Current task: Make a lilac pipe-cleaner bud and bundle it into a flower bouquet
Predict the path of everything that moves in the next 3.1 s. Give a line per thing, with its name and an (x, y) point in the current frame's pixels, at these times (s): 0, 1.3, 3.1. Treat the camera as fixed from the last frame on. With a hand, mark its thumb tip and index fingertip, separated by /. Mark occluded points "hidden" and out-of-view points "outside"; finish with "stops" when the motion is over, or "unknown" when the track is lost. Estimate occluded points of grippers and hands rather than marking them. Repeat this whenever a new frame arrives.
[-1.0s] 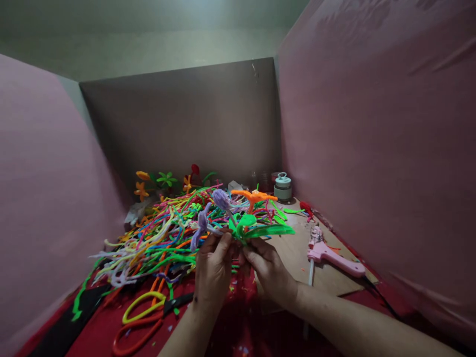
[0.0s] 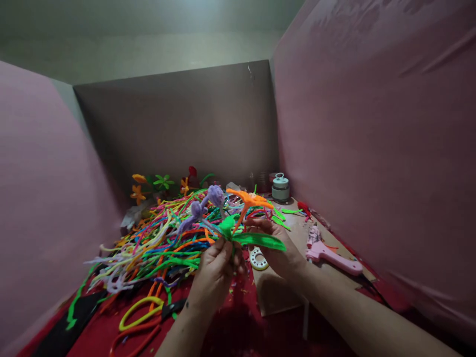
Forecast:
pipe-cleaner flower bouquet: (230, 227) (238, 232) (231, 235)
right hand: (252, 232)/(249, 224) (251, 237)/(248, 235) (236, 259)/(229, 265)

